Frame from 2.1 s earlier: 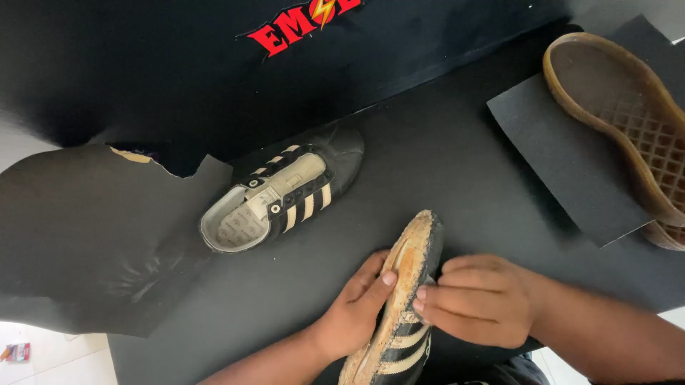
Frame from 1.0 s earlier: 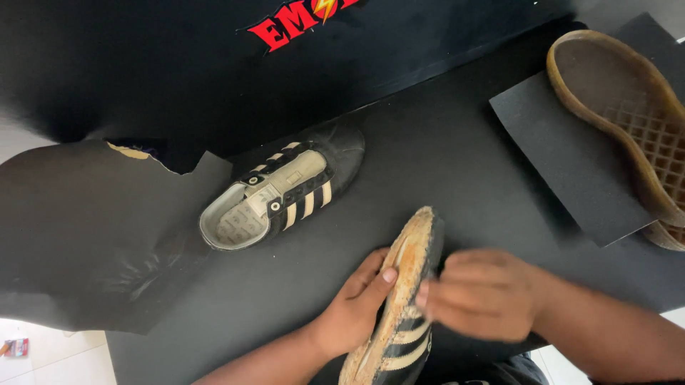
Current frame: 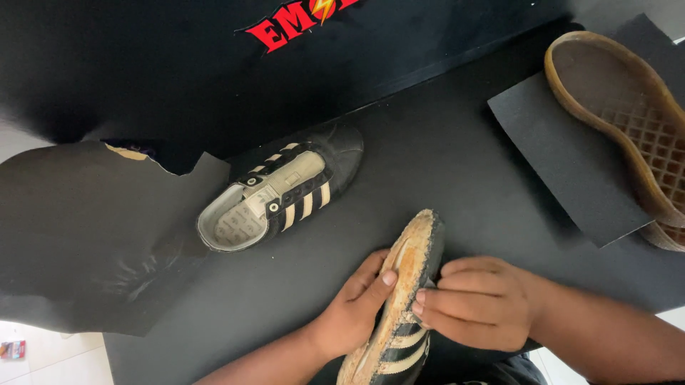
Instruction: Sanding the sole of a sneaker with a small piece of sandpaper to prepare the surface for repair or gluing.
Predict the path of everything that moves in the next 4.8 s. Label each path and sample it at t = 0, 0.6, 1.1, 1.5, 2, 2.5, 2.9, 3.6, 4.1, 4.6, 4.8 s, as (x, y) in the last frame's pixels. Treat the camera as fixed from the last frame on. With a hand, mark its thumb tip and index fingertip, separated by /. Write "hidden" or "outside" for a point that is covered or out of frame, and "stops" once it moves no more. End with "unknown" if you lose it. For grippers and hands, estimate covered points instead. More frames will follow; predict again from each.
small piece of sandpaper: (430, 284) (470, 268) (444, 247) (440, 249) (432, 279) (442, 248) (441, 251) (439, 256) (429, 287) (440, 251) (433, 279)
right hand: (421, 318)/(420, 310) (477, 275)/(470, 262) (433, 273)/(437, 269) (432, 284)/(433, 274) (420, 314)/(419, 305) (436, 274)/(435, 270) (430, 305)/(425, 296) (436, 285)/(428, 280) (418, 320)/(420, 311) (430, 285)/(432, 275) (421, 311)/(424, 304)

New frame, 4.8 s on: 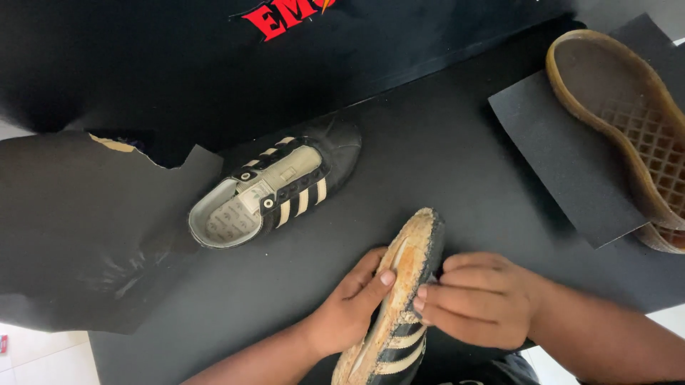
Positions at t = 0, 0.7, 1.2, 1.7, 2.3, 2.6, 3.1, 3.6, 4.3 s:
small piece of sandpaper: (432, 280) (434, 268) (441, 252) (436, 264) (444, 245) (443, 244) (431, 279) (443, 243) (443, 237)
right hand: (420, 312)/(423, 305) (425, 303)/(425, 294) (430, 286)/(431, 278) (433, 303)/(428, 293) (437, 277)/(435, 267) (432, 278)/(432, 267) (420, 315)/(422, 307) (433, 271)/(433, 265) (442, 266)/(436, 255)

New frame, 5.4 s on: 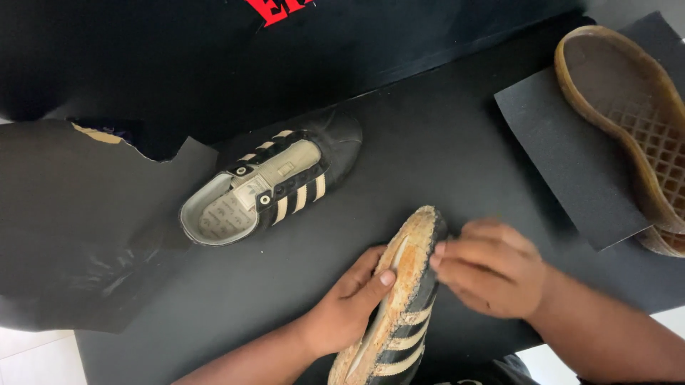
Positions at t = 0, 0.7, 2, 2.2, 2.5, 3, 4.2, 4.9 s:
small piece of sandpaper: (446, 242) hidden (445, 239) (437, 267) (437, 267) hidden (438, 278) (439, 278)
right hand: (432, 274)/(433, 266) (433, 281)/(433, 273) (442, 270)/(438, 257) (426, 303)/(424, 294) (428, 300)/(425, 295) (441, 264)/(436, 250) (426, 313)/(428, 305) (425, 315)/(428, 304)

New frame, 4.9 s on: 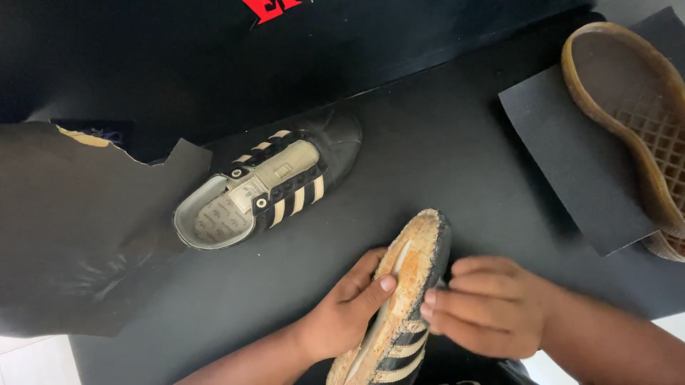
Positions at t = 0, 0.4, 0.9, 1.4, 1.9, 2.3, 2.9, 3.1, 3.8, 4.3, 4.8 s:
black sneaker with white stripes: (399, 310) (400, 311) (400, 310) (399, 310) (401, 316) (393, 328) (365, 346) (350, 348) (334, 327) (332, 324) (331, 322)
small piece of sandpaper: (441, 286) (442, 281) (451, 251) (439, 289) (451, 238) (454, 227) (426, 213) (424, 210) (358, 218) (356, 237) (353, 240)
left hand: (390, 276)/(409, 261) (391, 275)/(408, 260) (390, 273)/(410, 261) (391, 276)/(410, 263) (392, 278)/(409, 265) (383, 294)/(408, 277) (360, 293)/(390, 269) (342, 288)/(365, 271) (314, 229)/(348, 213) (317, 222)/(346, 208) (318, 230)/(352, 218)
right hand: (426, 323)/(430, 313) (428, 316)/(431, 309) (440, 279)/(441, 274) (423, 328)/(425, 316) (462, 254)/(451, 238) (466, 229)/(459, 219) (434, 213)/(429, 208) (432, 210)/(428, 206) (363, 211)/(358, 207) (365, 242)/(356, 234) (363, 244)/(349, 240)

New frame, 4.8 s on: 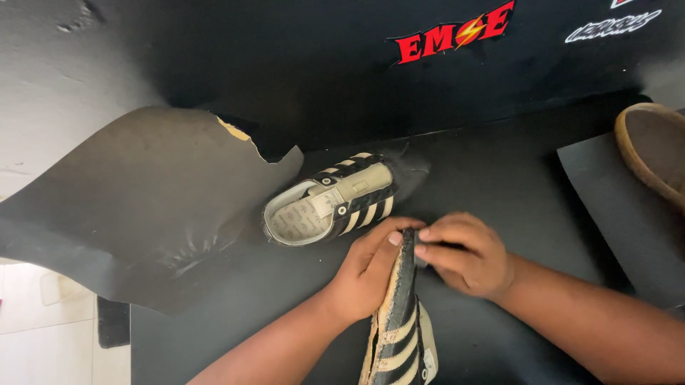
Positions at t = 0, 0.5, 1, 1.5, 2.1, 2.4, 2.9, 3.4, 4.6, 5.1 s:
small piece of sandpaper: (421, 250) (415, 244) (415, 243) (417, 260) (418, 263) (417, 263) (417, 236) (419, 261) (415, 253) (417, 260)
right hand: (429, 256)/(419, 249) (427, 255)/(418, 241) (425, 259)/(417, 249) (430, 265)/(417, 255) (421, 276)/(411, 274) (415, 276)/(409, 269) (423, 252)/(414, 243) (411, 271)/(410, 257) (413, 259)/(411, 249) (412, 266)/(409, 254)

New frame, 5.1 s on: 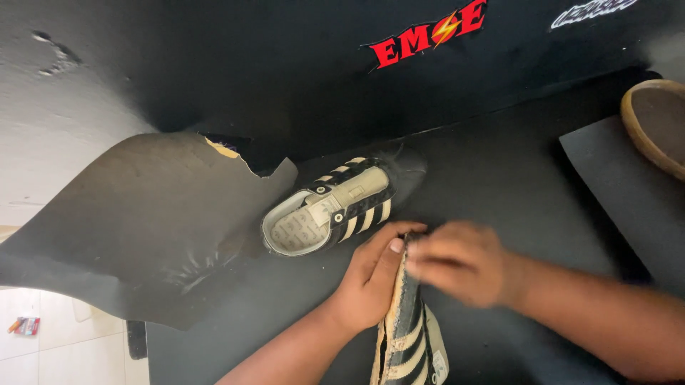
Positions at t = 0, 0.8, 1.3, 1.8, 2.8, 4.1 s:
small piece of sandpaper: (418, 263) (421, 276) (415, 234) (420, 276) hidden (419, 249)
right hand: (413, 270)/(408, 257) (410, 279)/(408, 275) (423, 247)/(411, 241) (411, 277)/(407, 278) (418, 261)/(412, 253) (425, 254)/(423, 248)

